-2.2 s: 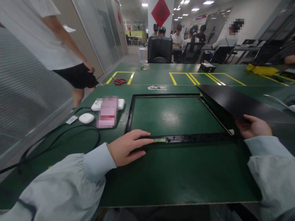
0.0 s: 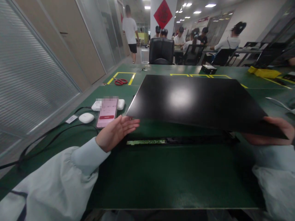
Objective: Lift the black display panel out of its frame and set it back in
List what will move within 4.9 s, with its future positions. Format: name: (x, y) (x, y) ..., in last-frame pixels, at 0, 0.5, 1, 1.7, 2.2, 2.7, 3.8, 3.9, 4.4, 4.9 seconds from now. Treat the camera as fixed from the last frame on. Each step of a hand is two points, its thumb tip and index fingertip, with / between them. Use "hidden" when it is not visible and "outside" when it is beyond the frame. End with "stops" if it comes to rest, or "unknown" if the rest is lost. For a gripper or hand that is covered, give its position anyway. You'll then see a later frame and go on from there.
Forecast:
black display panel: (196, 101) (182, 114) (180, 112) (169, 98) (173, 97) (172, 105) (177, 105) (178, 103) (177, 105) (181, 107)
left hand: (124, 114)/(135, 118) (130, 125)/(136, 119) (130, 124)/(135, 119) (122, 120)/(123, 109) (133, 128)/(131, 108) (136, 129)/(133, 113) (133, 124)/(131, 108) (133, 123)/(131, 107) (132, 124)/(131, 109) (133, 125)/(133, 110)
right hand: (257, 120)/(255, 112) (237, 117)/(242, 113) (249, 110)/(228, 108) (228, 118)/(222, 105) (220, 120)/(223, 106) (217, 123)/(218, 112) (220, 124)/(224, 112) (220, 124)/(223, 111) (220, 124)/(223, 112) (223, 124)/(225, 116)

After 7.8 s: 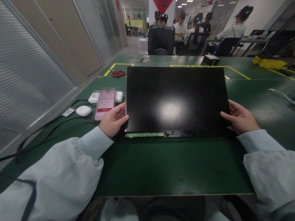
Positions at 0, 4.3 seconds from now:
black display panel: (177, 98) (172, 109)
left hand: (133, 118)/(132, 103) (131, 117)/(135, 109)
right hand: (216, 115)/(221, 100) (211, 115)/(212, 110)

